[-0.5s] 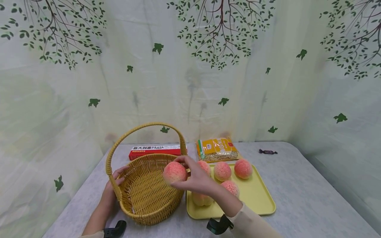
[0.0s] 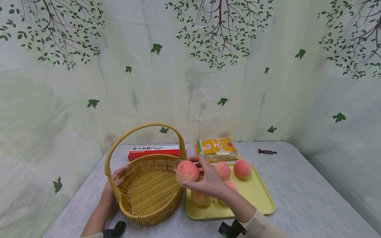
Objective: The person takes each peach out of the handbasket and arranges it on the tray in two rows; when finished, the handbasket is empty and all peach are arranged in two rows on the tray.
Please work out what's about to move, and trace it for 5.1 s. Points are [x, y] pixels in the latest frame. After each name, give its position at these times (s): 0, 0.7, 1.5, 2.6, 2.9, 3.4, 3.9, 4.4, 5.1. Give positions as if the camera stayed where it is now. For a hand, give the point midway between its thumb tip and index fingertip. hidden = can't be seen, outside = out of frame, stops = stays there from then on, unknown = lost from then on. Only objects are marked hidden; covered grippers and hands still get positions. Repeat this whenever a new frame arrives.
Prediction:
pink peach: [187, 173] [207, 169] [229, 169] [248, 175] [249, 178] [250, 185] [250, 187] stops
right hand: [180, 171] [200, 166] [222, 164] [241, 170] [242, 174] [241, 180] [241, 184] [242, 186] [249, 173]

